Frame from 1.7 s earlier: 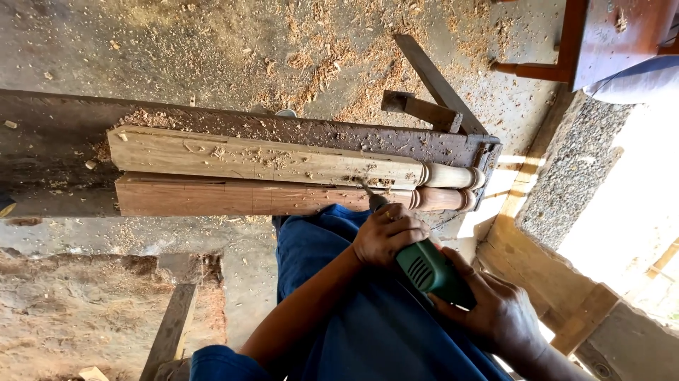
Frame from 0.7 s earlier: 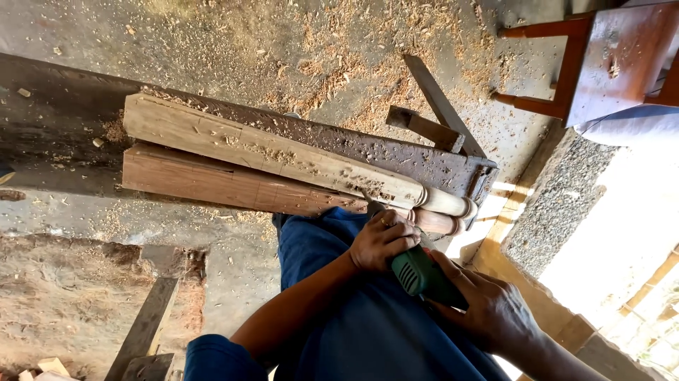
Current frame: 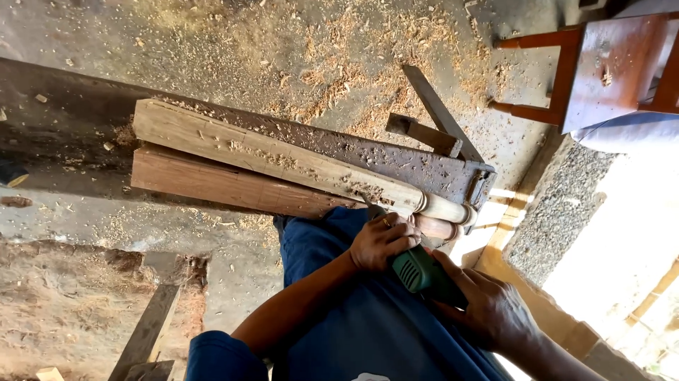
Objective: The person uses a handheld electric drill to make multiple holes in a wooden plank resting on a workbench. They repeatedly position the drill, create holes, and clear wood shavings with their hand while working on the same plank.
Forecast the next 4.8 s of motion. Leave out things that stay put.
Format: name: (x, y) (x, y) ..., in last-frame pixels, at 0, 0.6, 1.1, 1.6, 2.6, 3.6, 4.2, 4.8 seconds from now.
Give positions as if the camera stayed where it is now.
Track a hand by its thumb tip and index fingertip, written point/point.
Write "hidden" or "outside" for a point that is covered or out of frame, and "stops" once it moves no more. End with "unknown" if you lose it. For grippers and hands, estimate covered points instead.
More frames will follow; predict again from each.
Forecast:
green electric drill: (416, 269) (415, 268) (416, 264) (411, 248) (517, 293) (473, 344) (448, 301) (448, 282)
left hand: (406, 253)/(417, 239) (405, 253)/(415, 240) (404, 247)/(417, 235) (347, 175)/(338, 143) (327, 224)/(365, 176) (388, 232)/(415, 207) (448, 300)/(473, 281) (452, 282)/(469, 266)
right hand: (432, 307)/(433, 246) (431, 305)/(432, 246) (428, 296)/(431, 239) (437, 292)/(439, 243) (513, 348)/(548, 321) outside (447, 346)/(473, 306) (452, 327)/(473, 279)

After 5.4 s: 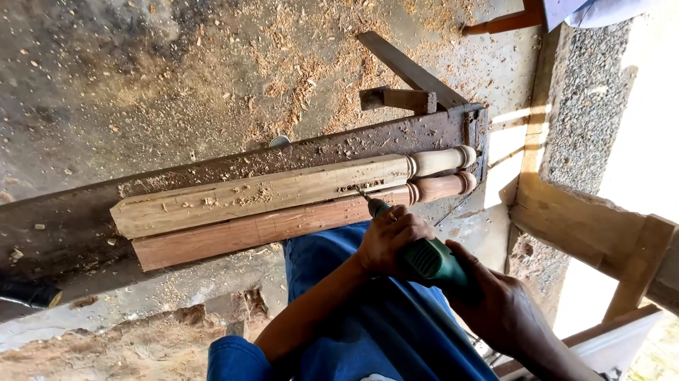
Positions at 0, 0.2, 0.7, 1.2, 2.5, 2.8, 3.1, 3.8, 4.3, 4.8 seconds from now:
green electric drill: (423, 258) (424, 260) (428, 257) (428, 254) (411, 251) (412, 251) (412, 250) (406, 249) stops
left hand: (437, 271)/(431, 235) (430, 250)/(429, 234) (426, 249)/(431, 232) (427, 248)/(432, 230) (414, 239)/(411, 227) (414, 241)/(412, 226) (415, 249)/(417, 228) (408, 239)/(404, 226) (410, 244)/(410, 227) (408, 238)/(406, 227)
right hand: (446, 297)/(450, 240) (431, 295)/(445, 236) (434, 294)/(452, 239) (434, 289)/(449, 235) (421, 284)/(428, 226) (425, 288)/(431, 229) (424, 287)/(434, 228) (417, 283)/(423, 226) stops

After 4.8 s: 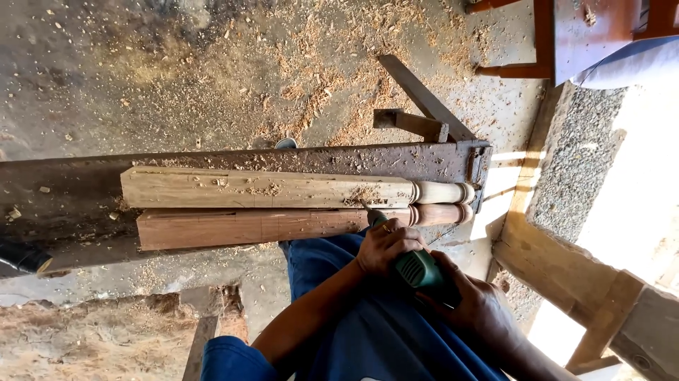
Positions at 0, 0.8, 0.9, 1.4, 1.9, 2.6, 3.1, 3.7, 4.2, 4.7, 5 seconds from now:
green electric drill: (415, 267) (421, 276) (430, 279) (487, 281) (456, 280) (434, 289) (424, 284) (406, 283) (398, 281) (395, 277) (394, 275)
left hand: (418, 256)/(419, 245) (424, 265)/(430, 253) (428, 270)/(438, 259) (351, 224)/(359, 184) (300, 209)/(266, 168) (432, 289)/(449, 271) (432, 298)/(440, 263) (415, 271)/(410, 260) (409, 264)/(399, 255) (404, 262)/(393, 250) (404, 260)/(392, 248)
right hand: (422, 299)/(434, 246) (444, 313)/(445, 259) (452, 319)/(454, 268) (494, 328)/(526, 291) (471, 331)/(493, 289) (449, 331)/(461, 278) (443, 321)/(450, 266) (431, 328)/(423, 253) (424, 323)/(414, 250) (425, 318)/(405, 246) (423, 311)/(403, 242)

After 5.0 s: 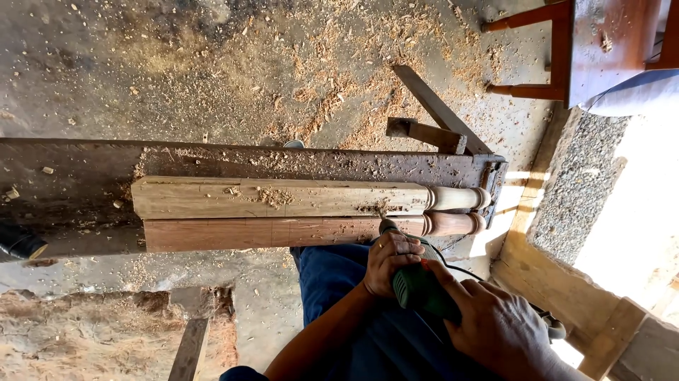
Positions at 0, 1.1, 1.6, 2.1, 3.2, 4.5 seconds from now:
green electric drill: (416, 284) (414, 285) (414, 282) (409, 287) (507, 320) outside
left hand: (426, 269)/(415, 256) (419, 272)/(415, 259) (421, 275)/(413, 259) (406, 290)/(400, 258) (324, 250)/(334, 185) (424, 308)/(430, 284)
right hand: (445, 322)/(426, 251) (448, 315)/(425, 253) (449, 313)/(425, 251) (441, 311)/(409, 256) (505, 374)/(544, 343) outside

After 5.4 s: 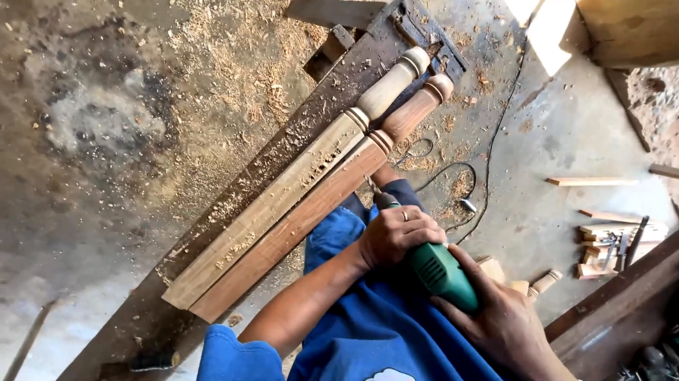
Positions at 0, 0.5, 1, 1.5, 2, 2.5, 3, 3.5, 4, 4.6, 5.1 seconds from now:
green electric drill: (432, 265) (428, 257) (423, 256) (423, 255) (422, 252) (424, 245) (423, 242) (423, 244) (405, 244) (392, 237) (398, 243)
left hand: (430, 241)/(441, 236) (426, 235)/(434, 232) (421, 231)/(428, 228) (420, 234)/(427, 227) (419, 231)/(426, 224) (419, 222)/(422, 218) (418, 221)/(421, 216) (417, 222)/(422, 217) (402, 223)/(404, 218) (388, 218)/(389, 211) (394, 223)/(397, 215)
right hand: (434, 304)/(451, 241) (429, 295)/(445, 235) (424, 290)/(439, 231) (428, 289)/(442, 230) (427, 287)/(440, 228) (428, 279)/(441, 221) (428, 276)/(442, 221) (429, 279)/(444, 225) (414, 280)/(422, 221) (401, 273)/(402, 211) (415, 279)/(409, 215)

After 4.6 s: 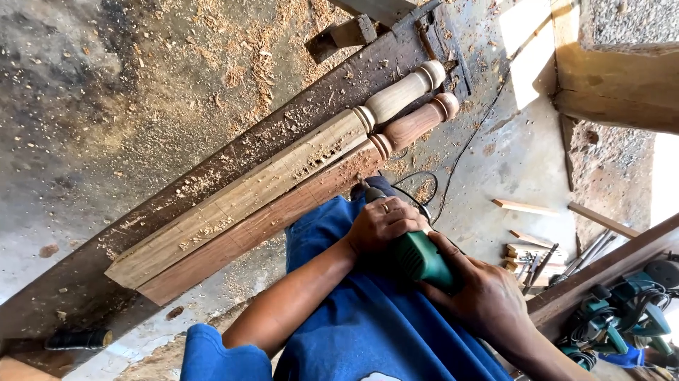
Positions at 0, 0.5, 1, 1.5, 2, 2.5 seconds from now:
green electric drill: (417, 254) (424, 261) (430, 272) (430, 271) (431, 267) (449, 260)
left hand: (416, 233)/(420, 227) (423, 240)/(428, 234) (432, 251)/(438, 246) (430, 250)/(437, 246) (433, 248)/(437, 238) (432, 262)/(440, 215)
right hand: (421, 292)/(432, 228) (437, 301)/(440, 236) (443, 310)/(453, 247) (439, 310)/(450, 246) (438, 303)/(451, 239) (461, 304)/(480, 251)

